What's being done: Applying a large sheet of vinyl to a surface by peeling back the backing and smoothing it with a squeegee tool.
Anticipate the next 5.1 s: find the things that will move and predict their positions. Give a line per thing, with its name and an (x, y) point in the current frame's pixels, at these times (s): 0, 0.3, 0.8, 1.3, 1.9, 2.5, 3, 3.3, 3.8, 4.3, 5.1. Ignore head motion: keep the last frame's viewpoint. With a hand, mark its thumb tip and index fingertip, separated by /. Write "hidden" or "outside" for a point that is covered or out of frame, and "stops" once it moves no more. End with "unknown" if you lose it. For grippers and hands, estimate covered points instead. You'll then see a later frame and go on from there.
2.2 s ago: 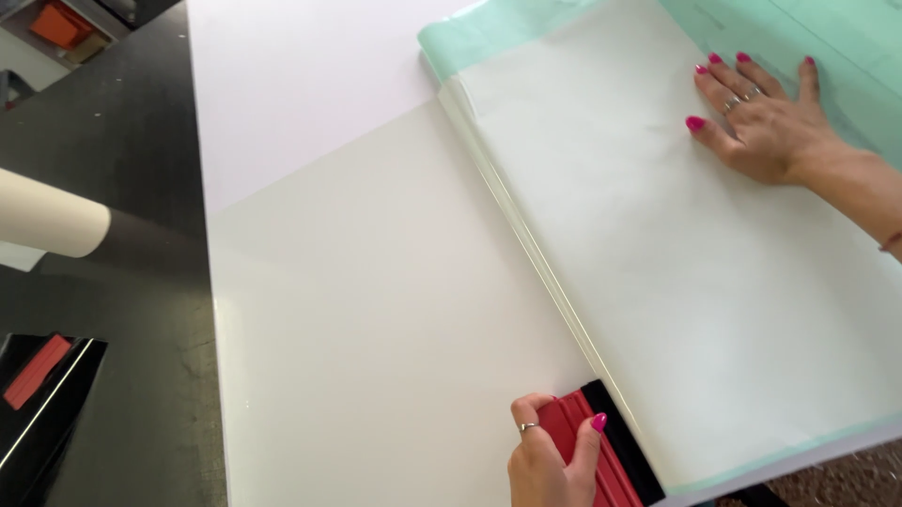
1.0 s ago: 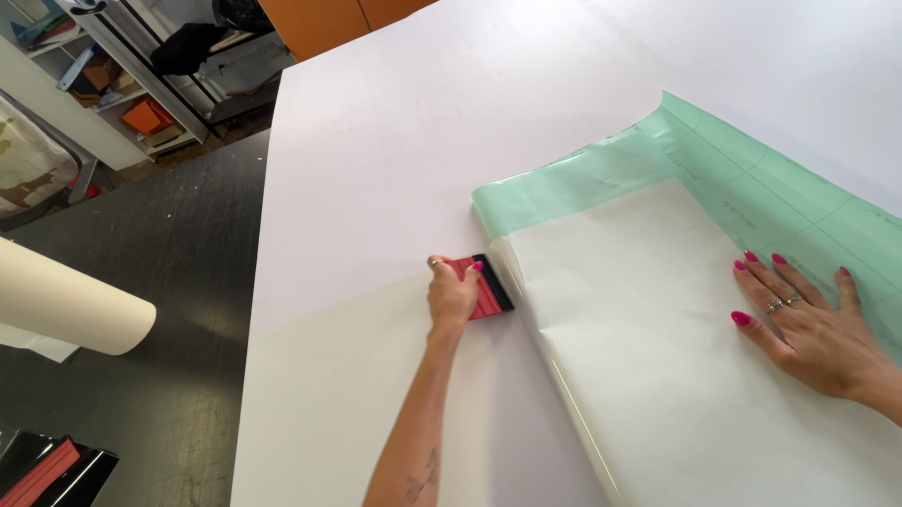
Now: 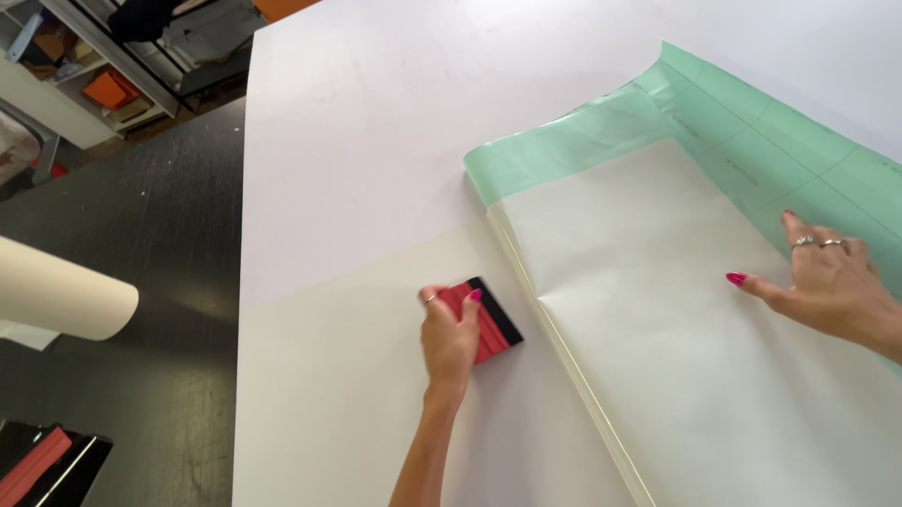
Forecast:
red squeegee with black felt edge: (479, 321) (470, 341) (473, 344) (495, 345) (493, 340) (495, 345) (495, 343) (497, 343) (473, 350) (517, 423) (511, 320)
vinyl sheet with green backing: (684, 296) (686, 300) (688, 300) (562, 304) (538, 307) (572, 328) (540, 366) (538, 366) (691, 295) (677, 290) (681, 286)
left hand: (469, 294)/(450, 299) (452, 317)/(432, 321) (457, 321)/(438, 319) (478, 323)/(470, 310) (474, 323)/(465, 307) (477, 325)/(466, 307) (477, 327)/(467, 309) (478, 327)/(468, 308) (457, 326)/(431, 316) (505, 387)/(477, 385) (493, 296)/(478, 295)
right hand: (727, 274)/(786, 211) (723, 231)/(764, 237) (758, 196)/(829, 187) (554, 197)/(610, 194) (539, 163)/(603, 172) (555, 153)/(608, 169) (518, 244)/(578, 297) (497, 227)/(602, 242) (787, 188)/(825, 181) (746, 233)/(775, 249) (751, 239)/(783, 240)

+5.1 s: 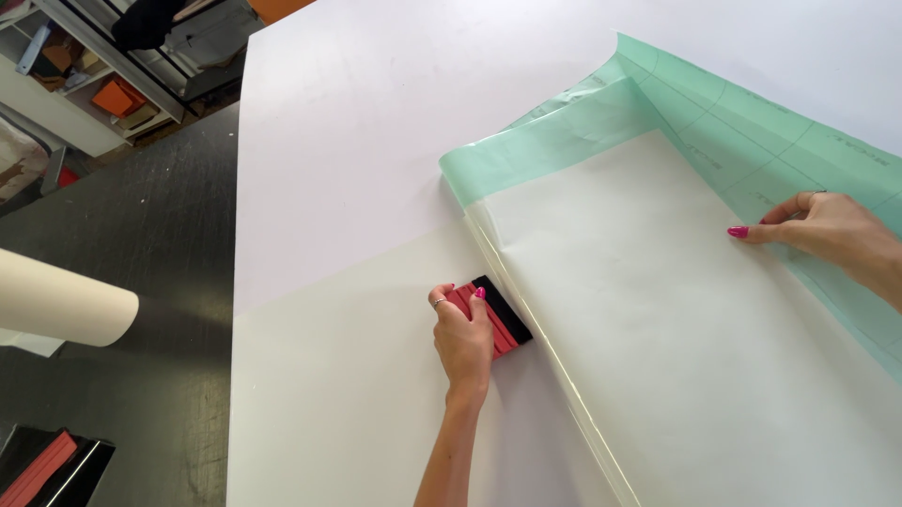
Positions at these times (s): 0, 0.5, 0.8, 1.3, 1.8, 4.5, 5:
red squeegee with black felt edge: (489, 318) (470, 270) (459, 243) (463, 250) (526, 373) (511, 345) (501, 353)
vinyl sheet with green backing: (662, 282) (654, 278) (650, 272) (667, 309) (698, 352) hidden (707, 278)
left hand: (470, 295)/(456, 294) (451, 251)/(435, 250) (443, 227)/(428, 225) (447, 231)/(433, 229) (511, 349)/(492, 337) (540, 324)/(501, 282) outside/(864, 366)

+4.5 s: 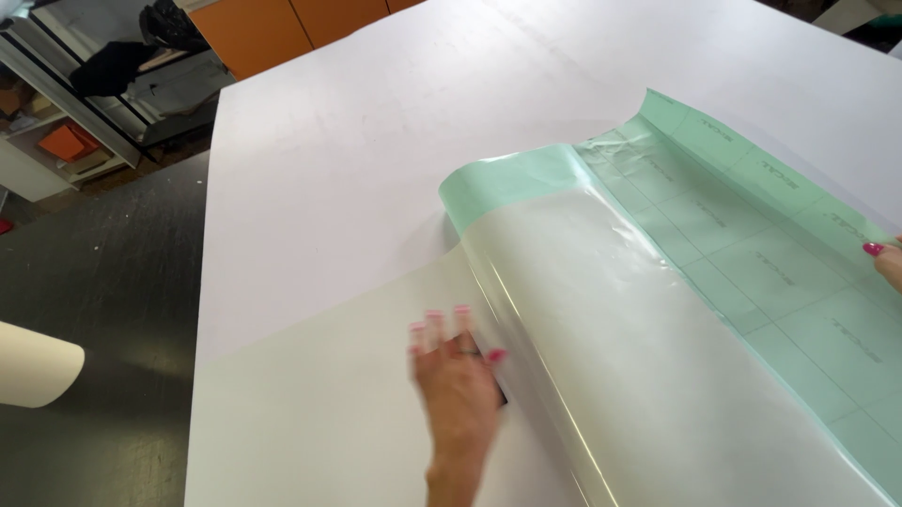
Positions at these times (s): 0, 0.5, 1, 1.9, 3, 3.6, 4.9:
red squeegee with black felt edge: (476, 375) (467, 383) (467, 383) (463, 392) (531, 503) outside outside
vinyl sheet with green backing: hidden (644, 305) (652, 318) (659, 366) (660, 357) (652, 363) (651, 364)
left hand: (503, 353)/(466, 314) (819, 486)/(776, 376) (841, 491)/(782, 371) (479, 392)/(411, 353) (517, 477)/(494, 454) (519, 497)/(490, 469) outside/(504, 486)

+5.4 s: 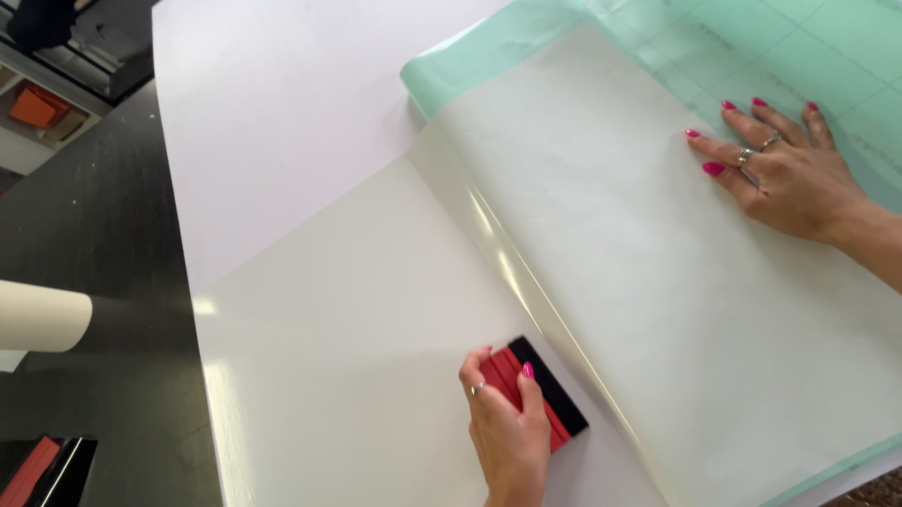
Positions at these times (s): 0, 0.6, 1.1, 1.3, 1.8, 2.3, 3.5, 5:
red squeegee with black felt edge: (534, 393) (511, 381) (493, 374) (499, 348) (484, 371) (468, 293) (516, 345) (575, 497)
vinyl sheet with green backing: (648, 218) (644, 217) (642, 211) (644, 206) (637, 209) (639, 210) (639, 211) (670, 234)
left hand: (520, 375)/(490, 357) (497, 362)/(468, 346) (477, 346)/(448, 330) (482, 329)/(456, 314) (467, 341)/(441, 324) (453, 276)/(433, 265) (500, 325)/(477, 308) outside

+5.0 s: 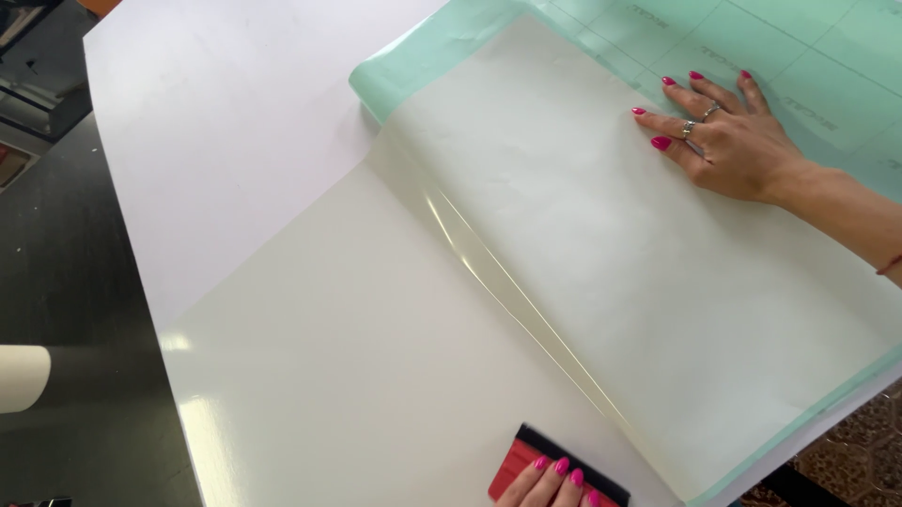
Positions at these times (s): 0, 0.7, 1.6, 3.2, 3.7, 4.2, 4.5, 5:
red squeegee with black felt edge: (557, 479) (519, 409) (482, 368) (396, 280) (373, 212) (358, 180) (322, 142) (365, 175)
vinyl sheet with green backing: (620, 211) (598, 207) (582, 191) hidden hidden (568, 163) stops
left hand: (591, 499)/(591, 486) (538, 423)/(548, 425) (491, 379)/(499, 377) (386, 290)/(410, 282) (361, 231)/(390, 210) (342, 205)/(372, 180) (302, 149)/(324, 141) (345, 190)/(379, 181)

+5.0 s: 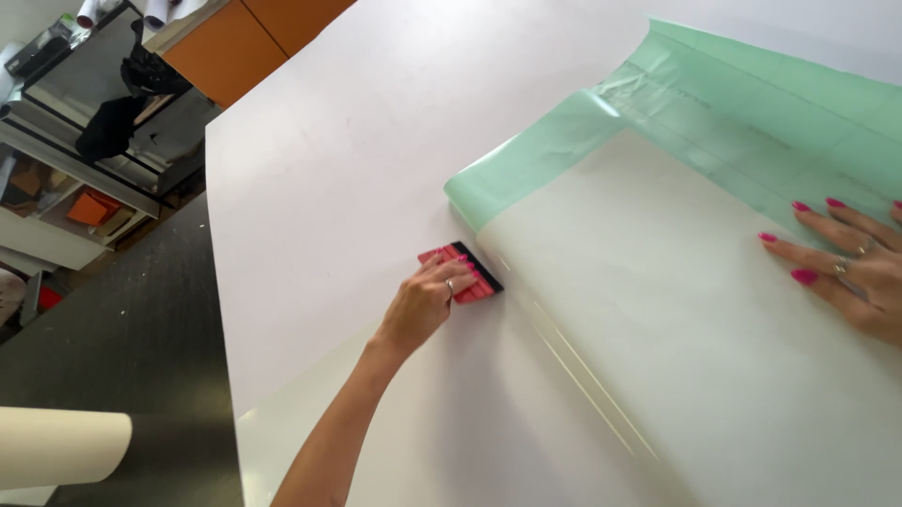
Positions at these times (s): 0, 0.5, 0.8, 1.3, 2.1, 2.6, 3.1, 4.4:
red squeegee with black felt edge: (461, 273) (484, 332) (477, 366) (533, 448) outside outside outside (502, 375)
vinyl sheet with green backing: (676, 275) (686, 290) (696, 290) (714, 309) (761, 341) (769, 346) (731, 324) (670, 281)
left hand: (439, 286)/(474, 280) (468, 342)/(496, 345) (457, 372)/(489, 375) (533, 468)/(546, 462) outside outside outside (486, 397)/(520, 389)
right hand: (805, 270)/(767, 238) (799, 284)/(761, 242) (804, 286)/(759, 247) (812, 287)/(770, 248) (822, 281)/(778, 244) (820, 277)/(775, 242) (814, 272)/(772, 234) (789, 282)/(753, 239)

